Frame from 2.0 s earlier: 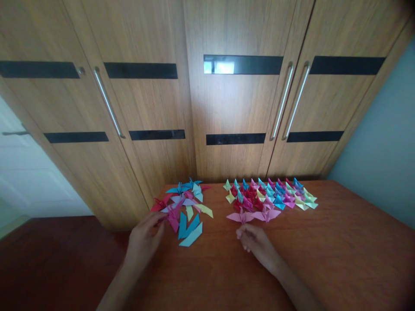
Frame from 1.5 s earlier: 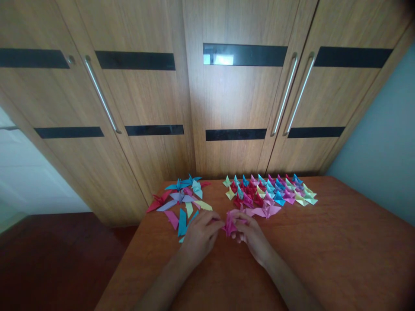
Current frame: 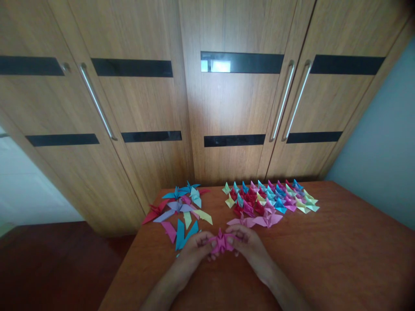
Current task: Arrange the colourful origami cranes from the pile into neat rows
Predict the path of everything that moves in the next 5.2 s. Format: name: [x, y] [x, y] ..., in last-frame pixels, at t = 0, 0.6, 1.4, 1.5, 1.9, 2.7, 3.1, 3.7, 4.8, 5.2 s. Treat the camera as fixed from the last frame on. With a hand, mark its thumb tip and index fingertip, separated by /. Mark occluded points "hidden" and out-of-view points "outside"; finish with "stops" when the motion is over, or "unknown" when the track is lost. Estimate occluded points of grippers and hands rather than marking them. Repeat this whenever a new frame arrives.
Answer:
magenta origami crane: [222, 243] [225, 244] [226, 237] [229, 233] [289, 211] [292, 215] [290, 215] [292, 218] stops
lavender origami crane: [180, 206] [180, 206] [180, 206] [180, 206] [180, 206] [180, 206] [180, 206] [180, 206] [184, 203] [227, 236]
left hand: [218, 240]/[218, 249] [214, 241]/[211, 249] [219, 239]/[219, 248] [219, 240]/[219, 248] [221, 242]/[221, 250] [222, 245]/[222, 253] [222, 244]/[222, 251] [210, 231]/[211, 238] [178, 204]/[180, 204] [223, 240]/[228, 240]
right hand: [228, 238]/[226, 234] [237, 232]/[237, 234] [230, 243]/[234, 251] [234, 239]/[238, 249] [293, 221]/[295, 224] [294, 222]/[296, 226] [290, 221]/[294, 224] [264, 219]/[263, 222] [229, 244]/[231, 252] [235, 239]/[229, 240]

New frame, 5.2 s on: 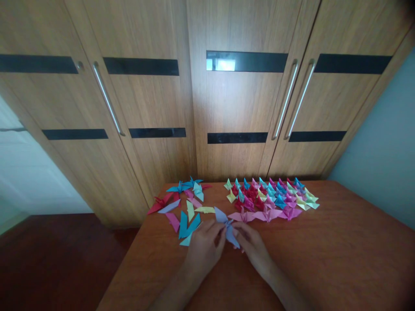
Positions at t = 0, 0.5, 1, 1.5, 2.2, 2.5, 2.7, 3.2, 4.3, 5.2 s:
lavender origami crane: [228, 227] [229, 230] [230, 234] [229, 229] [229, 224] [230, 227] [232, 229] [304, 206] [309, 212] [311, 212]
left hand: [223, 230]/[228, 230] [221, 227]/[221, 222] [226, 237]/[225, 240] [220, 229]/[222, 235] [219, 226]/[219, 234] [224, 229]/[223, 238] [227, 232]/[226, 242] [229, 234]/[229, 243] stops
right hand: [235, 230]/[229, 231] [234, 231]/[232, 234] [234, 231]/[233, 236] [243, 227]/[243, 233] [248, 218]/[250, 230] [238, 231]/[240, 236] [237, 232]/[238, 238] [308, 211]/[312, 219] [311, 213]/[315, 217] [258, 216]/[256, 212]

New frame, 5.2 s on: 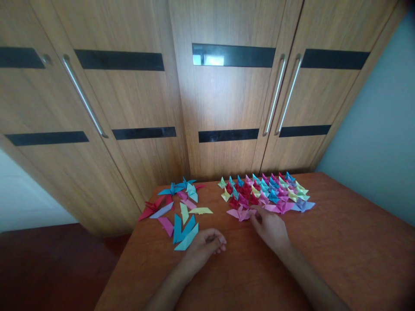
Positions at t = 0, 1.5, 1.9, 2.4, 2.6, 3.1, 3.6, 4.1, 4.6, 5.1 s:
red origami crane: [152, 207] [152, 207] [152, 207] [163, 204] [199, 215] [230, 227] [222, 240] [225, 243] [225, 237] [224, 230]
left hand: [224, 238]/[225, 245] [149, 202]/[145, 198] [151, 206]/[146, 207] [157, 208]/[157, 207] [192, 220]/[194, 217] [222, 244]/[224, 239] [215, 239]/[219, 241] [222, 246]/[221, 253] [214, 239]/[216, 245] [211, 232]/[211, 243]
right hand: [253, 214]/[251, 209] [232, 240]/[228, 245] [231, 239]/[228, 244] [230, 238]/[228, 244] [231, 235]/[228, 242] [232, 229]/[230, 234] [228, 243]/[230, 252] [231, 237]/[231, 245] [240, 228]/[242, 238] [245, 217]/[246, 227]

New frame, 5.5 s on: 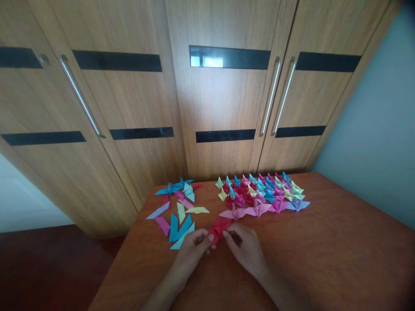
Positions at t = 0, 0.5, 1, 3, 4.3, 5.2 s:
red origami crane: [219, 229] [294, 209] stops
mint green origami crane: [189, 191] [189, 191] [189, 191] [189, 191] [190, 194] [228, 247]
left hand: [214, 233]/[214, 245] [216, 237]/[217, 246] [216, 238]/[217, 247] [216, 240]/[218, 248] [194, 189]/[191, 184] [226, 243]/[229, 232]
right hand: [226, 233]/[226, 238] [300, 218]/[301, 219] [299, 219]/[302, 224] unknown

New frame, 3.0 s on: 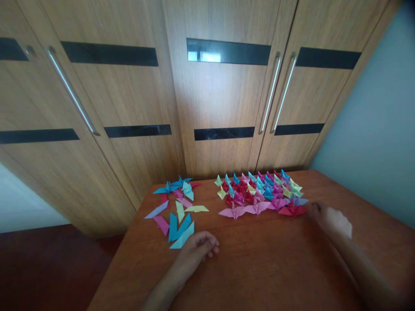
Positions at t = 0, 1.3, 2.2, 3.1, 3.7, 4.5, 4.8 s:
mint green origami crane: [187, 190] [189, 193] [229, 246] [227, 233] [227, 229] stops
left hand: [216, 239]/[218, 246] [193, 187]/[190, 183] [227, 242]/[229, 230] [219, 231]/[220, 239] [216, 228]/[217, 238] [224, 231]/[223, 242] [226, 233]/[224, 243]

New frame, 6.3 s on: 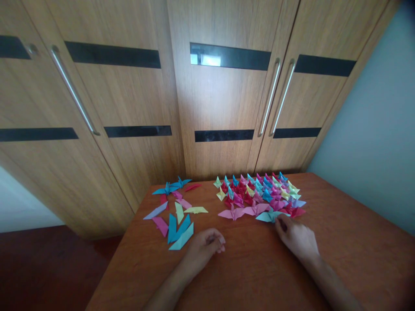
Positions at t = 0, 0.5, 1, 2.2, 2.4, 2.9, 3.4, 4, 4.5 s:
blue origami crane: [180, 183] [180, 183] [180, 183] [186, 183] [187, 185] [194, 186] [227, 227] [223, 232] [222, 234]
left hand: [225, 239]/[225, 245] [225, 240]/[224, 245] [203, 212]/[205, 215] [186, 186]/[184, 185] [184, 190]/[184, 188] [192, 195]/[196, 187] [221, 235]/[229, 231] [214, 226]/[215, 221] [220, 238]/[221, 242]
right hand: [278, 221]/[280, 224] [278, 223]/[279, 224] [226, 230]/[227, 238] [221, 239]/[222, 247] [221, 238]/[222, 247] [222, 236]/[223, 245] [236, 223]/[229, 224] [229, 230]/[226, 227] [228, 235]/[226, 229]

